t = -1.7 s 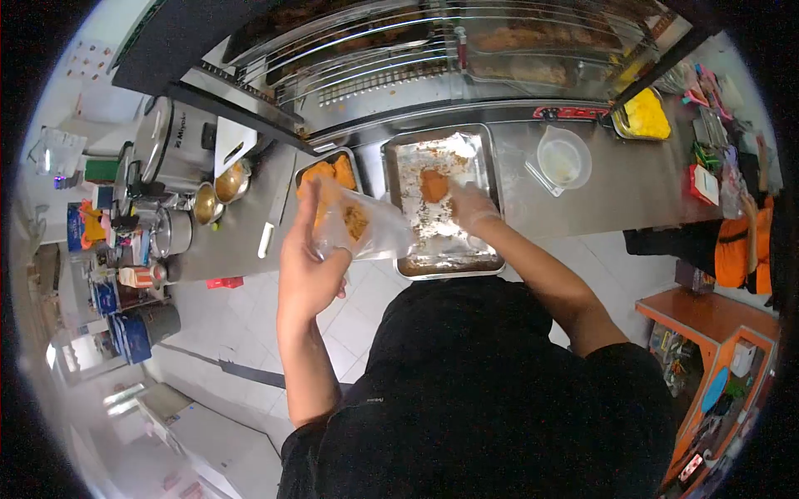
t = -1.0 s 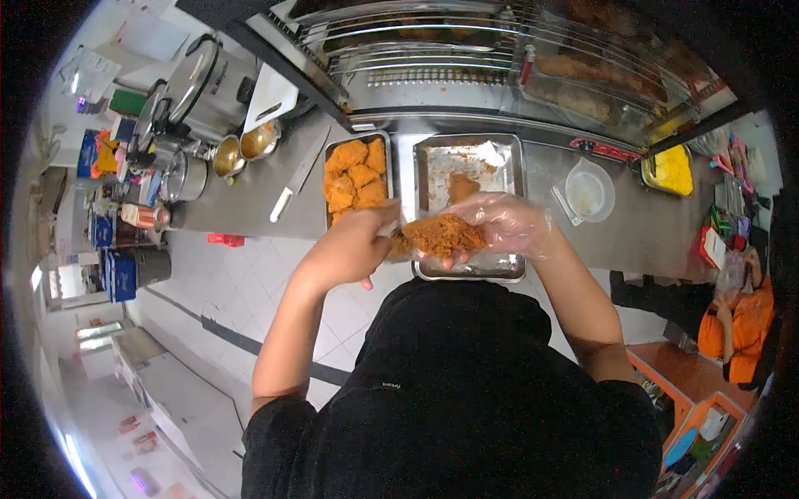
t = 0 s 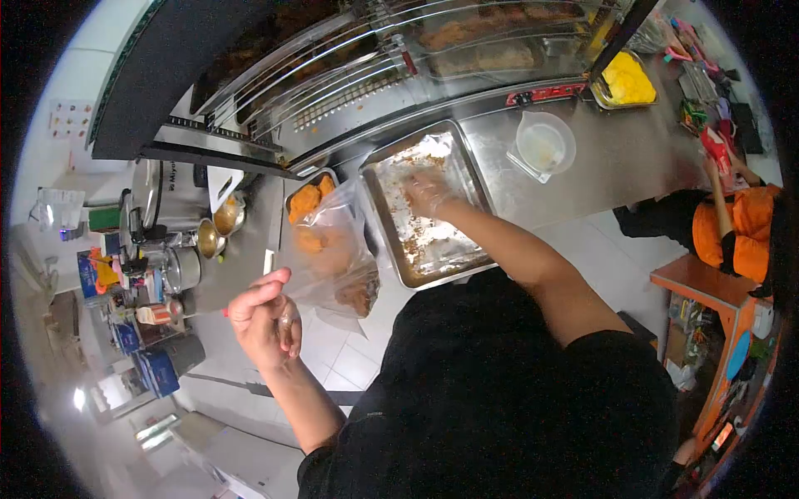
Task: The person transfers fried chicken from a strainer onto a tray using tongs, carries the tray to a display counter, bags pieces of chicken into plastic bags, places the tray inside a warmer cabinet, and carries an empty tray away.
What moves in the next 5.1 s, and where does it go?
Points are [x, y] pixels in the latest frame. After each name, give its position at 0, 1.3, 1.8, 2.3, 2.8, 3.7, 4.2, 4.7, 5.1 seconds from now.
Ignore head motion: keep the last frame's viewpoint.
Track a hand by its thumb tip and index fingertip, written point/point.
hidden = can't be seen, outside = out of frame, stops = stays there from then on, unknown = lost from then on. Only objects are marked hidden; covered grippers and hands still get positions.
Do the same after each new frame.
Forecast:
clear plastic bag: [332, 268] [438, 442] [489, 451] [434, 426] [449, 343] hidden hidden hidden hidden
small metal tray of breaded chicken: [315, 210] [315, 210] [315, 210] [315, 210] [315, 210] [315, 210] [315, 210] [315, 210] [315, 242]
left hand: [272, 301]/[271, 285] [460, 454]/[445, 466] [465, 485]/[459, 479] [433, 426]/[440, 415] [386, 346]/[378, 325] [353, 353]/[348, 353] [341, 347]/[315, 348] [312, 281]/[310, 275] [305, 288]/[303, 272]
right hand: [408, 197]/[405, 182] [431, 423]/[444, 407] [512, 429]/[522, 421] [443, 411]/[443, 411] [493, 344]/[488, 342] [532, 212]/[533, 212] [523, 296]/[534, 296] [353, 256]/[356, 228] [354, 265]/[354, 257]

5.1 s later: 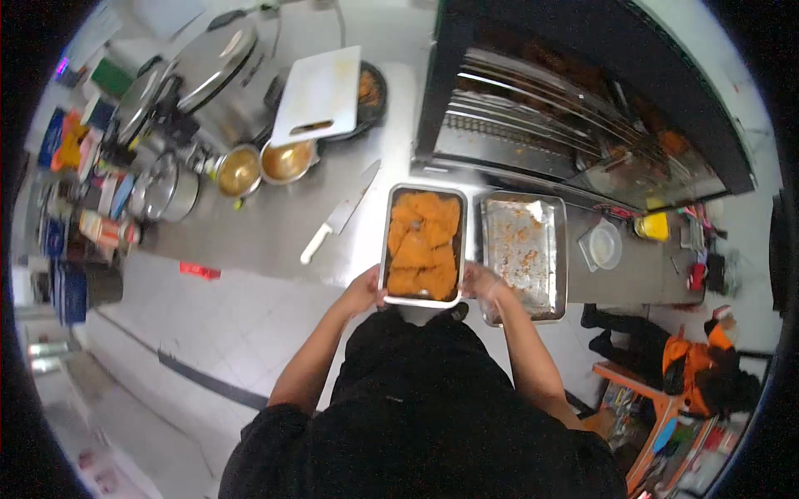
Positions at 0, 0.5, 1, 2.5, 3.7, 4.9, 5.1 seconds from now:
small metal tray of breaded chicken: [423, 246] [489, 200] [492, 130] stops
sliding glass warmer door: [637, 168] [637, 168] [637, 168] [637, 168] [637, 168] [595, 138] [608, 146]
left hand: [388, 291]/[392, 271] [440, 246]/[438, 237] [453, 171]/[442, 162] [514, 272]/[507, 278] [597, 258]/[588, 255] [620, 229]/[619, 203] [640, 209]/[644, 175]
right hand: [458, 286]/[460, 278] [526, 260]/[531, 248] [530, 176]/[531, 164] [577, 320]/[569, 295] [636, 249]/[634, 247] [639, 191]/[638, 186] [626, 180]/[628, 180]

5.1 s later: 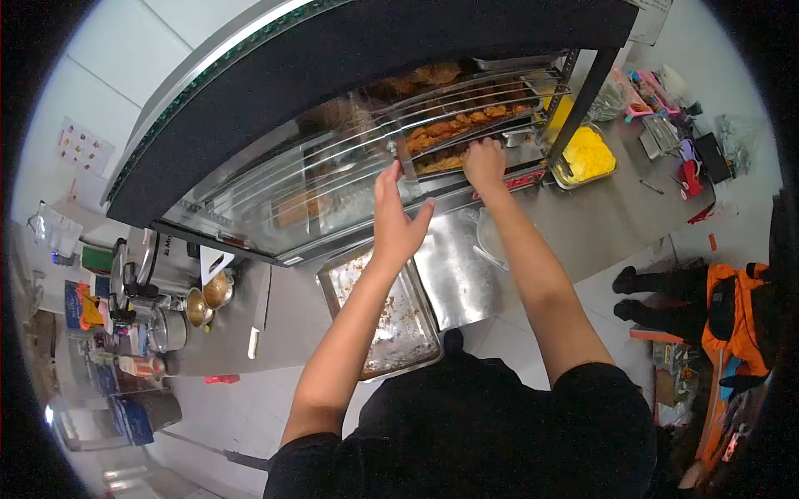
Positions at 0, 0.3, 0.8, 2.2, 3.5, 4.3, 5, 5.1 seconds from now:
large foil-lined metal tray: [381, 312] [381, 312] [381, 312] [360, 326] [193, 451] [165, 462] [169, 482] [166, 484]
sliding glass warmer door: [318, 181] [309, 176] [418, 157] [356, 172] hidden hidden hidden hidden
left hand: [429, 201]/[397, 162] [421, 197]/[391, 160] [498, 176]/[490, 131] [346, 373]/[345, 372] [222, 474]/[226, 474] [186, 475]/[186, 473] [185, 489]/[185, 488] [181, 491]/[181, 491]
right hand: [469, 152]/[475, 150] [470, 149]/[475, 148] [545, 227]/[538, 223] [340, 346]/[336, 329] [195, 416]/[198, 411] [163, 421]/[165, 419] [149, 460]/[150, 458] [152, 462]/[153, 460]

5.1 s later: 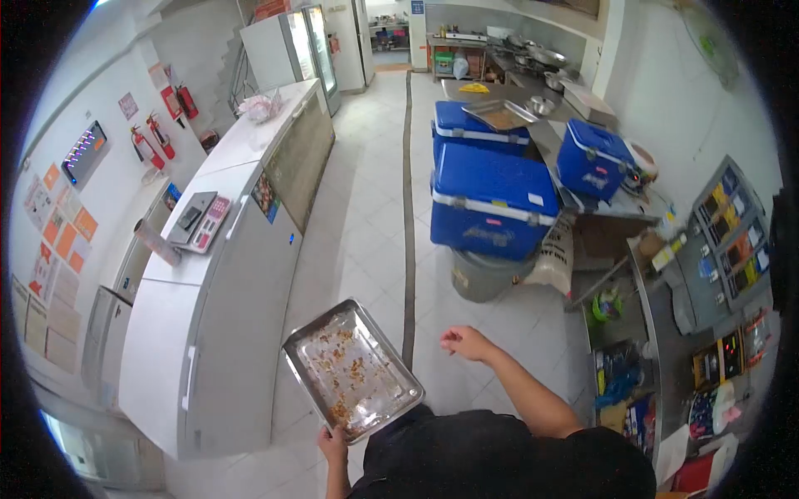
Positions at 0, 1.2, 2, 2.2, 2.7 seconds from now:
large foil-lined metal tray: [352, 369] [340, 105] [458, 86] [466, 88] [467, 79]
shallow metal tray with crumbs: [499, 115] [495, 109] [457, 88] [465, 93] [464, 80]
left hand: [339, 426]/[341, 423] [318, 137]/[318, 140] [440, 87]/[440, 90] [450, 90]/[449, 93] [432, 67]/[434, 68]
right hand: [441, 344]/[442, 343] [500, 125]/[501, 128] [449, 108]/[455, 109] [450, 111]/[458, 113] [441, 88]/[441, 90]

